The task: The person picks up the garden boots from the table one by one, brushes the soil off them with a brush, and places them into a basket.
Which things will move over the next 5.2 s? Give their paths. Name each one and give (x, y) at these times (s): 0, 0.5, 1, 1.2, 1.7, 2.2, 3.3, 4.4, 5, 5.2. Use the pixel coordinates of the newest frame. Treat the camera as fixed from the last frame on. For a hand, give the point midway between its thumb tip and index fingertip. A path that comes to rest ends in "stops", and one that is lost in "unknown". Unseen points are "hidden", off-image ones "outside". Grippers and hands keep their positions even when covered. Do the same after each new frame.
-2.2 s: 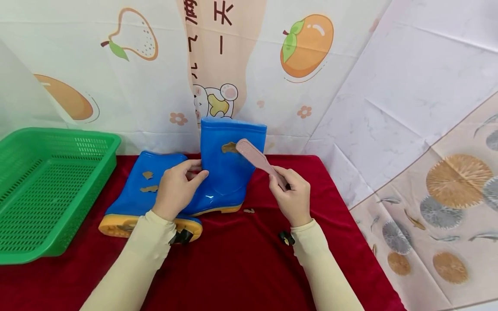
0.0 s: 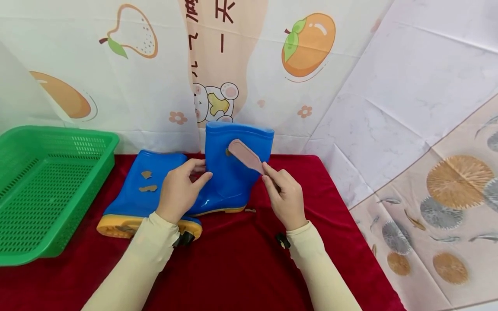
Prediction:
pink cleaning brush: (254, 162) (255, 165) (251, 169) (250, 171) (261, 173) (255, 166) (258, 162) (251, 167) (260, 162) (255, 165)
right hand: (262, 171) (262, 176) (258, 179) (258, 180) (272, 185) (264, 180) (268, 176) (261, 179) (269, 174) (265, 177)

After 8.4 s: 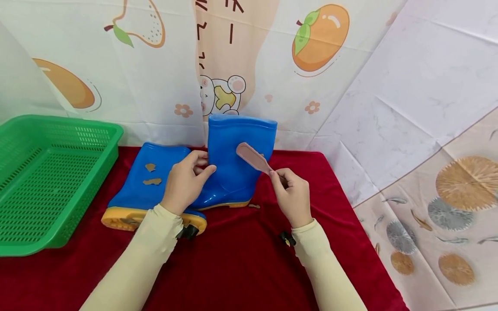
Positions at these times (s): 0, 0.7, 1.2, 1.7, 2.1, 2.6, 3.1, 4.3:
pink cleaning brush: (261, 162) (271, 174) (267, 172) (275, 172) (281, 175) (291, 179) (292, 175) (275, 161)
right hand: (270, 176) (280, 184) (278, 180) (285, 183) (291, 185) (304, 189) (303, 184) (283, 175)

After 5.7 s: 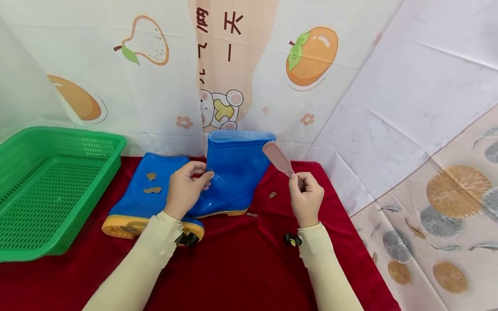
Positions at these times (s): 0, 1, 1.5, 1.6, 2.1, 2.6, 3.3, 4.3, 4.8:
blue rubber boot with yellow sole: (231, 176) (234, 165) (223, 150) (218, 148) (178, 139) (151, 138) (67, 111) hidden hidden
pink cleaning brush: (284, 165) (287, 162) (281, 162) (276, 161) (256, 159) (237, 159) (259, 162) (261, 166) (258, 170)
left hand: (208, 170) (207, 162) (193, 147) (188, 143) (152, 133) (127, 131) (31, 107) unknown
right hand: (293, 179) (290, 178) (284, 178) (280, 178) (262, 176) (244, 177) (264, 180) (267, 183) (265, 186)

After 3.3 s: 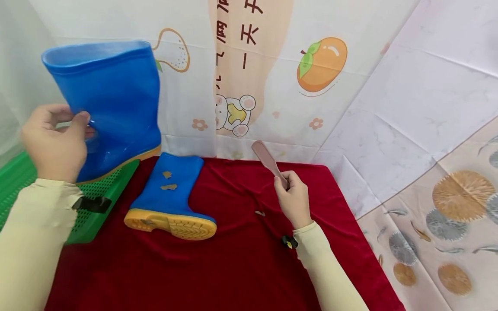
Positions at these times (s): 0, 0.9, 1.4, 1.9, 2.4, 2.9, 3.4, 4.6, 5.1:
blue rubber boot with yellow sole: (114, 114) hidden hidden (64, 152) stops
pink cleaning brush: (270, 162) (272, 167) (269, 171) (273, 168) (277, 169) (274, 170) (271, 171) stops

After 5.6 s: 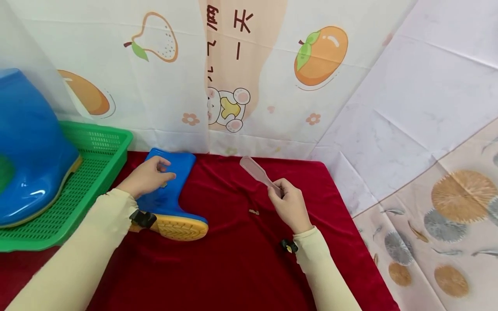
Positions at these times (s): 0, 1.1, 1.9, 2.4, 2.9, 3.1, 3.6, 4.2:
blue rubber boot with yellow sole: (162, 195) hidden hidden (172, 183) (209, 156) (224, 159) (228, 169) (220, 166)
pink cleaning brush: (260, 175) (262, 175) (263, 174) (266, 171) (271, 167) (279, 164) (277, 164) (263, 169)
right hand: (268, 192) (270, 191) (271, 190) (273, 188) (278, 184) (282, 181) (281, 181) (271, 186)

